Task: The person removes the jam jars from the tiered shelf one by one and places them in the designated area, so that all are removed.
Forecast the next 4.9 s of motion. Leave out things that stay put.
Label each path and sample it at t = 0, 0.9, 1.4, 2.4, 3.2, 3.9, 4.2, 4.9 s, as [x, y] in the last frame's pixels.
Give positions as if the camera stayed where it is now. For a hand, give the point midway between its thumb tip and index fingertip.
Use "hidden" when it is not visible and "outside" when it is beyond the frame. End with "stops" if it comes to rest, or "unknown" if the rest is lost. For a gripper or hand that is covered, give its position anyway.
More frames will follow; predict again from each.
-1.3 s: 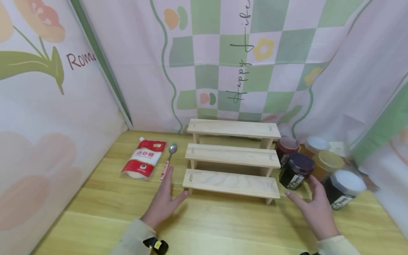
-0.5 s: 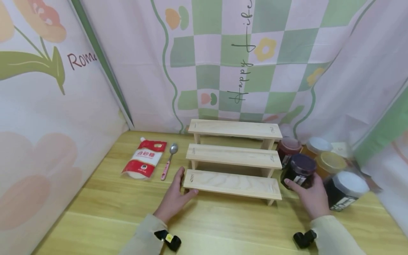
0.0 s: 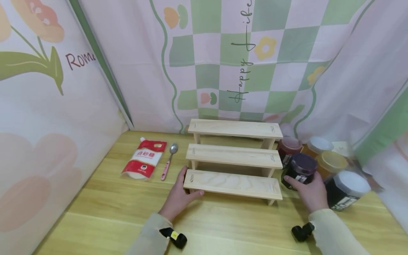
dark jam jar with purple lid: [300, 171] [300, 173] [301, 175] [306, 161] [305, 140] [298, 129] [292, 127] [274, 121]
right hand: [306, 171] [306, 172] [307, 174] [310, 159] [308, 139] [301, 129] [295, 126] [279, 118]

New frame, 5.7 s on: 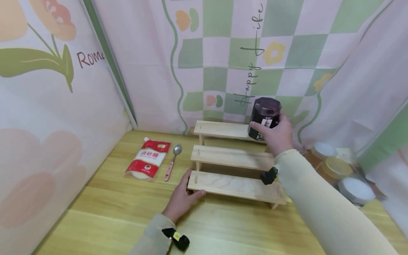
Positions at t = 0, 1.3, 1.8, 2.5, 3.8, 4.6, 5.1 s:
dark jam jar with purple lid: [265, 120] [255, 116] stops
right hand: [270, 117] [262, 114] [262, 114] [267, 118] [315, 153] [358, 171] [366, 178]

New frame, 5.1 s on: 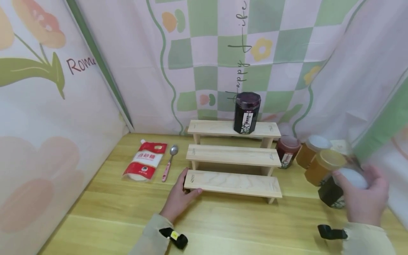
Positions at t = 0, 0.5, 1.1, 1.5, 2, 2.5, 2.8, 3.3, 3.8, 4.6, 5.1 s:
dark jam jar with white lid: [339, 188] [339, 188] [343, 189] [343, 189] [345, 189] [346, 187] [349, 184] [349, 178] [346, 166] [331, 145] [311, 134]
right hand: [359, 168] [356, 175] [348, 185] [348, 186] [350, 187] [353, 184] [356, 181] [356, 175] [351, 163] [338, 142] [320, 129]

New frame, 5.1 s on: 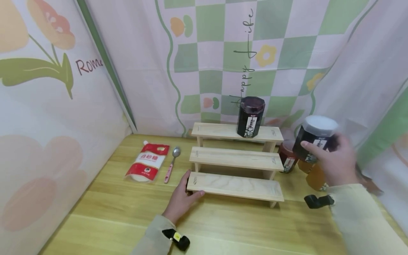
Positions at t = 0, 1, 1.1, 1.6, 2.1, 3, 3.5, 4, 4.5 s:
dark jam jar with white lid: [315, 139] [297, 127] [295, 126] [287, 123] [280, 121] [276, 118] stops
right hand: [322, 134] [305, 122] [302, 122] [295, 118] [289, 115] [288, 115] [294, 129] [308, 145] [319, 155]

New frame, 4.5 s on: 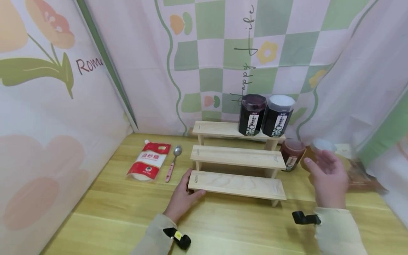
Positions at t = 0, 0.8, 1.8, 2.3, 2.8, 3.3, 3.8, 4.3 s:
amber jam jar with yellow lid: [335, 168] [335, 168] [329, 171] [326, 170] [325, 171] [330, 171] [333, 166] [334, 161]
right hand: [322, 153] [349, 163] [334, 173] [328, 172] [325, 179] [330, 177] [335, 170] [335, 163]

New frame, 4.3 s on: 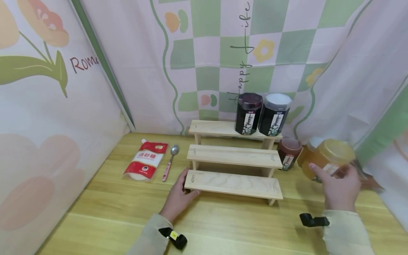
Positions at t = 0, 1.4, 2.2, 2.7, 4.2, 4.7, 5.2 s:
amber jam jar with yellow lid: [329, 160] [301, 156] [284, 153] [280, 149] [260, 144] [252, 143] [247, 142]
right hand: [331, 162] [306, 157] [289, 155] [286, 151] [267, 147] [259, 146] [254, 145]

